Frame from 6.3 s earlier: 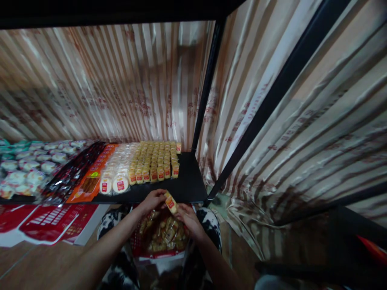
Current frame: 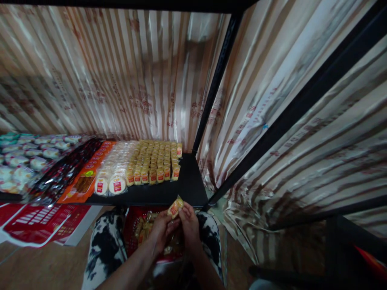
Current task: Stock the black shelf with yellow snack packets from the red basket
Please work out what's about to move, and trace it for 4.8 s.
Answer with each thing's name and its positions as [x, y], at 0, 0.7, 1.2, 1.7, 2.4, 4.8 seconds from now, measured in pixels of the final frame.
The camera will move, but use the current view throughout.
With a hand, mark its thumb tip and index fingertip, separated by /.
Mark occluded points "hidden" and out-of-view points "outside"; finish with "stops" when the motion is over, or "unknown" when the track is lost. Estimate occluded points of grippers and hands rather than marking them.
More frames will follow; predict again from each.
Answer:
yellow snack packet: [175, 208] [188, 177] [188, 158] [183, 153] [182, 154] [180, 154]
left hand: [174, 216]/[173, 211] [185, 185]/[185, 179] [185, 162]/[188, 158] [181, 158]/[186, 157] [182, 155]/[182, 156] [161, 235]/[164, 232]
right hand: [180, 209]/[181, 203] [191, 177]/[193, 173] [189, 159]/[190, 155] [184, 156]/[185, 152] [183, 155]/[182, 153] unknown

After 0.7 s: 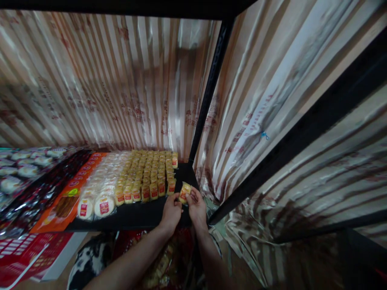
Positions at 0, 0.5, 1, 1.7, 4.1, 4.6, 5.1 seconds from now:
yellow snack packet: [184, 192] [183, 169] [178, 163] [177, 164] stops
left hand: [180, 203]/[181, 194] [180, 175]/[184, 170] [175, 170]/[181, 169] [177, 167]/[178, 167] [156, 262]/[158, 258] [154, 263]/[154, 250] [155, 248]/[156, 246]
right hand: [187, 193]/[189, 187] [185, 171]/[186, 166] [180, 167]/[180, 162] [178, 166]/[177, 163] unknown

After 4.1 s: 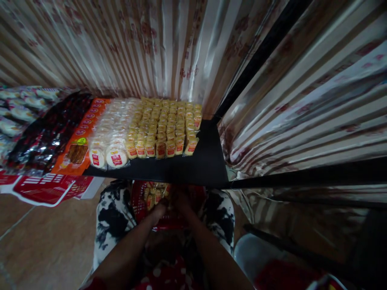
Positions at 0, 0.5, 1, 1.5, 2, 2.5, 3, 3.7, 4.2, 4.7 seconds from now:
yellow snack packet: hidden hidden [182, 200] [187, 201] [199, 188] [211, 138] [202, 123] stops
left hand: [170, 205]/[172, 202] [169, 207]/[170, 198] [172, 201]/[173, 199] [181, 205]/[176, 197] [197, 187]/[197, 171] [209, 138]/[215, 129] [199, 122]/[204, 120] [198, 124]/[203, 123] [198, 125]/[203, 123] [202, 149]/[213, 148]

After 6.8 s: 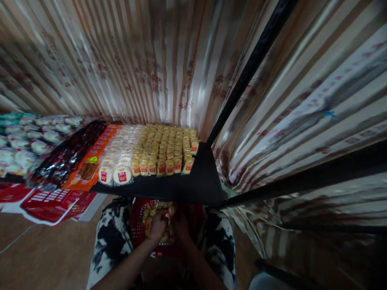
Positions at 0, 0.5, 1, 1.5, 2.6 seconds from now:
yellow snack packet: hidden [188, 220] [210, 185] [206, 158] [199, 148]

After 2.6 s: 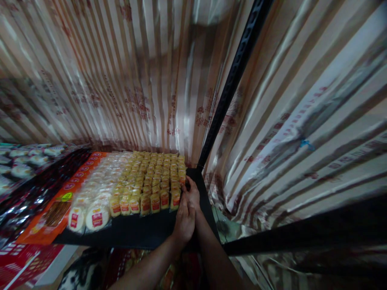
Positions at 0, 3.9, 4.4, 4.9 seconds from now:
yellow snack packet: hidden hidden outside [179, 262]
left hand: [191, 205]/[187, 194] outside unknown

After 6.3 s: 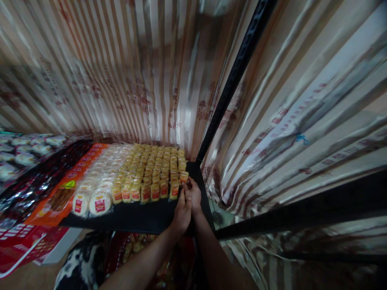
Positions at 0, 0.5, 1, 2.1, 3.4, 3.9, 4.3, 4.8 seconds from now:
left hand: [189, 198]/[184, 188] [183, 197]/[181, 189] [183, 197]/[183, 189] outside/[170, 281] [160, 247]/[160, 250] unknown
right hand: [183, 183]/[185, 177] [182, 182]/[184, 175] [181, 182]/[185, 174] [165, 252]/[160, 246] unknown

